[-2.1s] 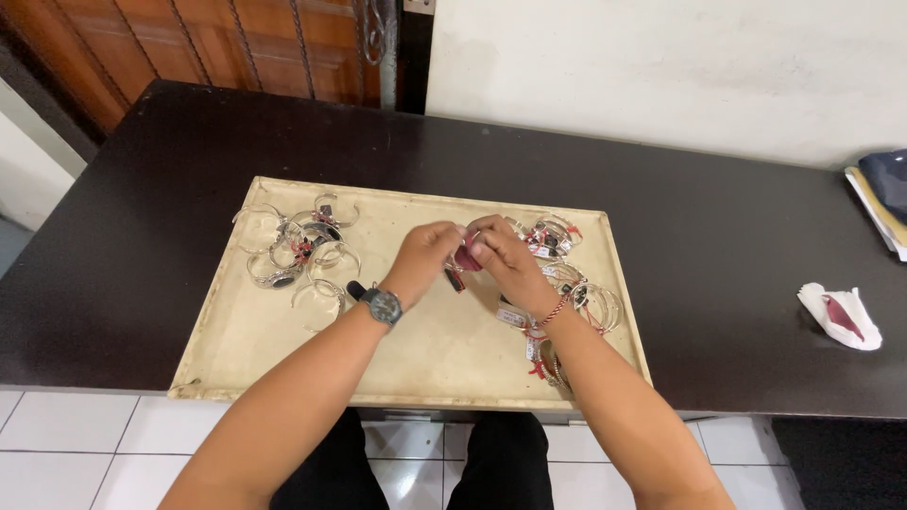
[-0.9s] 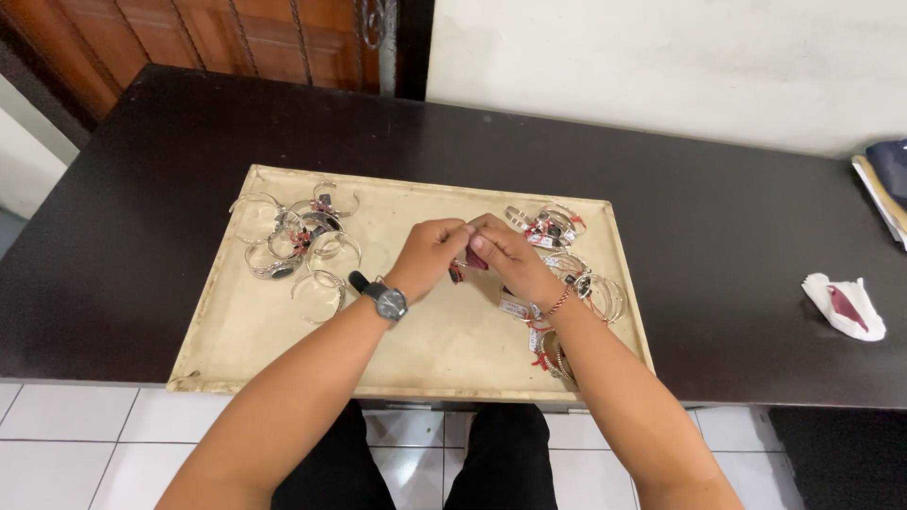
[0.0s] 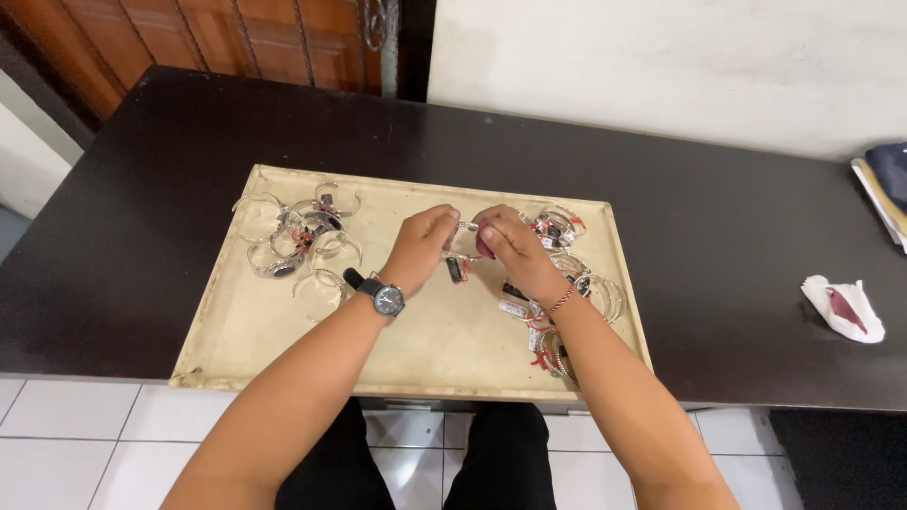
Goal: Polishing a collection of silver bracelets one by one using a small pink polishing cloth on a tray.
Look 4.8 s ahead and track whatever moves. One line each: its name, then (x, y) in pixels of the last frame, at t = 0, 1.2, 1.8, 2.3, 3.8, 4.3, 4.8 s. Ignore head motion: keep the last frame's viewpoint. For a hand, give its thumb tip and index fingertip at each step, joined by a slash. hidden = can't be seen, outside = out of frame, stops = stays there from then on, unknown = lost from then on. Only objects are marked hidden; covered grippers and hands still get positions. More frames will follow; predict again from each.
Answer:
small pink polishing cloth: (483, 241) (477, 248) stops
left hand: (455, 213)/(453, 237) (454, 212)/(459, 226) (454, 211)/(463, 225) (459, 223)/(469, 231) (467, 230)/(473, 244) (467, 230)/(465, 249) (463, 226)/(470, 240)
right hand: (485, 228)/(489, 255) (480, 235)/(480, 262) (482, 232)/(480, 264) (474, 242)/(478, 266) stops

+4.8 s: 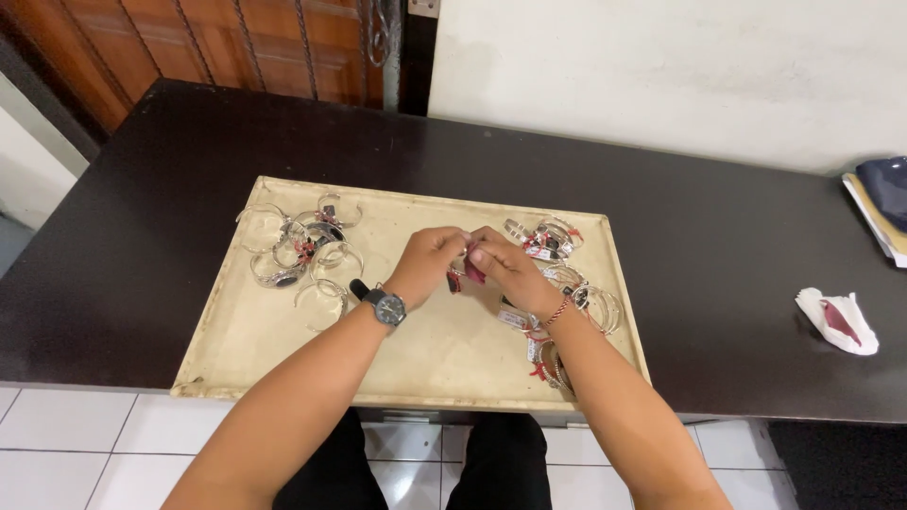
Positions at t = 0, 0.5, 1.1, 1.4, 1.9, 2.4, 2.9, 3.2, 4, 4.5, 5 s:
left hand: (462, 236)/(469, 250) (465, 244)/(468, 259) (452, 224)/(455, 235) (464, 239)/(468, 254) (459, 232)/(466, 245) (457, 232)/(461, 248) (446, 230)/(453, 237) (464, 247)/(469, 264) (461, 244)/(462, 257) (472, 251)/(473, 270) (470, 246)/(471, 264)

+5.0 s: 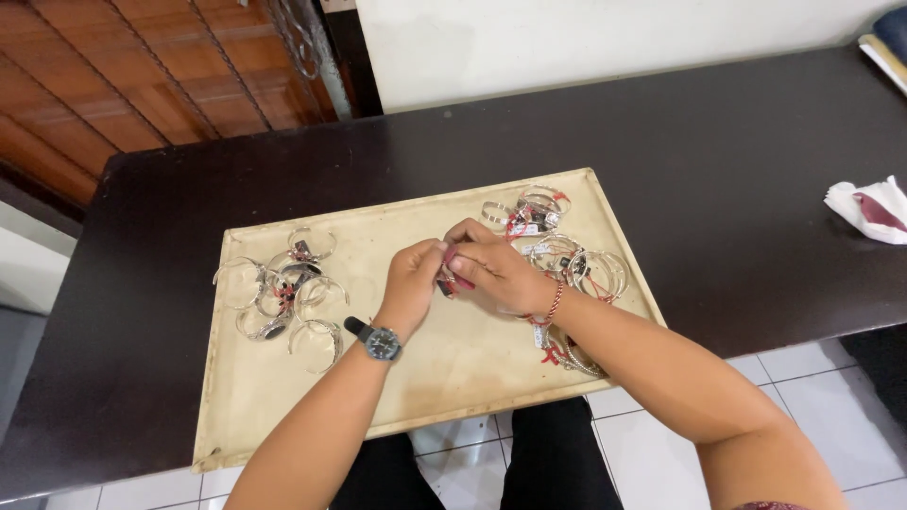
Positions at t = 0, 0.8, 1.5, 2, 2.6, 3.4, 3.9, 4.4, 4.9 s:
left hand: (448, 245)/(454, 264) (420, 229)/(422, 246) (428, 234)/(434, 249) (425, 234)/(426, 254) (445, 247)/(445, 267) (423, 234)/(428, 250) (423, 234)/(426, 252) (430, 238)/(437, 257) (436, 242)/(438, 259)

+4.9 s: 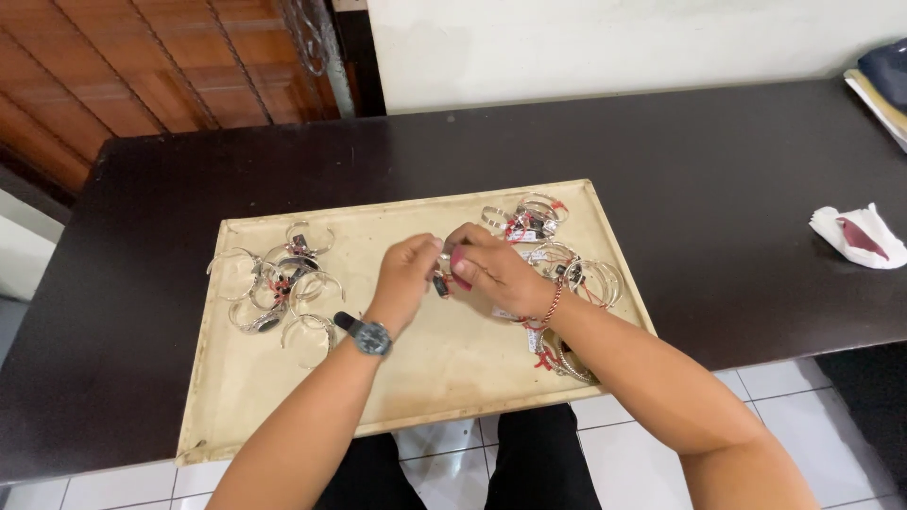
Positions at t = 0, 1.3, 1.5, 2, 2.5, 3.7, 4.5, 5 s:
left hand: (437, 243)/(438, 260) (448, 247)/(449, 271) (428, 233)/(428, 251) (428, 236)/(429, 254) (447, 249)/(448, 269) (432, 234)/(444, 256) (425, 234)/(425, 244) (426, 234)/(428, 247)

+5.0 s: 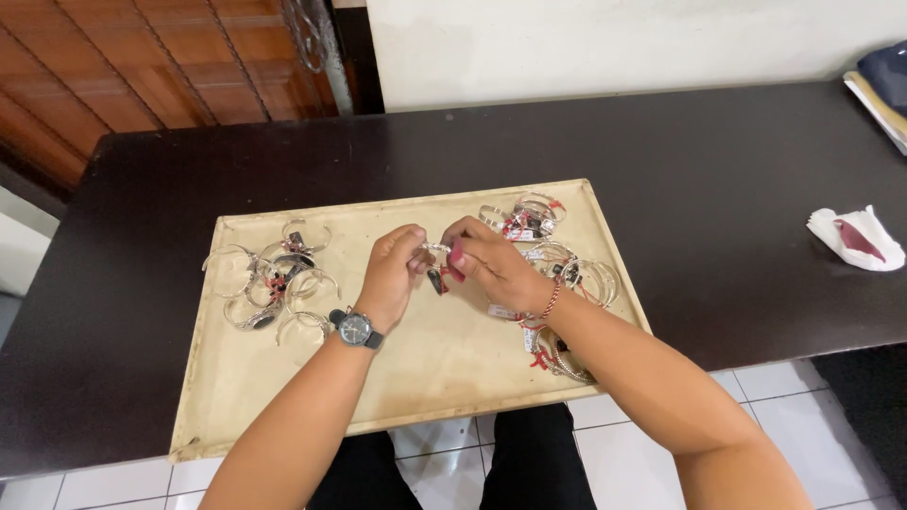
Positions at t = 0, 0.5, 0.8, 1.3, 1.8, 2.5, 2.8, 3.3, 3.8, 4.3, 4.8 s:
left hand: (424, 233)/(426, 246) (432, 236)/(436, 249) (424, 231)/(425, 241) (426, 231)/(426, 243) (421, 227)/(424, 248) (447, 246)/(447, 269) (425, 231)/(425, 247) (431, 236)/(431, 254) (442, 244)/(442, 263) (444, 246)/(450, 264) (437, 238)/(434, 260)

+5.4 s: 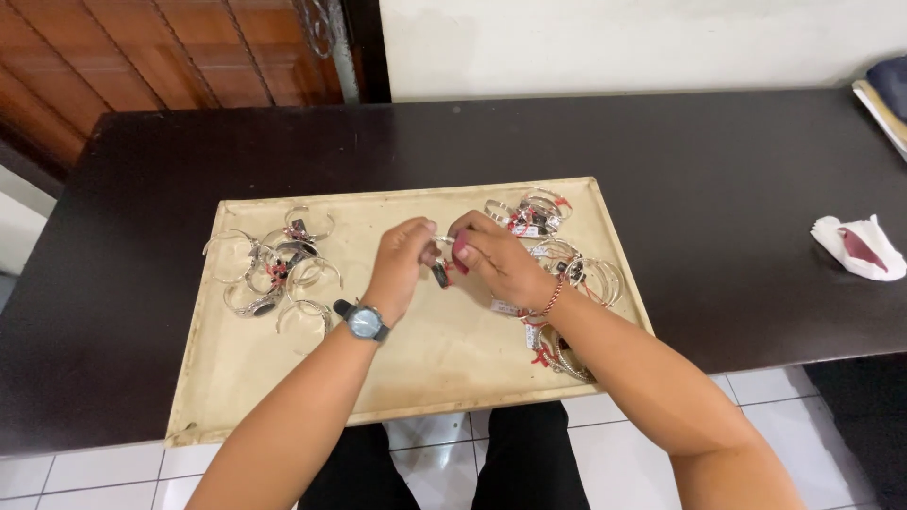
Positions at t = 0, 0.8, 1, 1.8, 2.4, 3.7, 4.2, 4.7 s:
left hand: (429, 226)/(436, 244) (430, 226)/(430, 247) (451, 239)/(446, 261) (450, 241)/(445, 267) (430, 225)/(432, 240) (426, 222)/(429, 235) stops

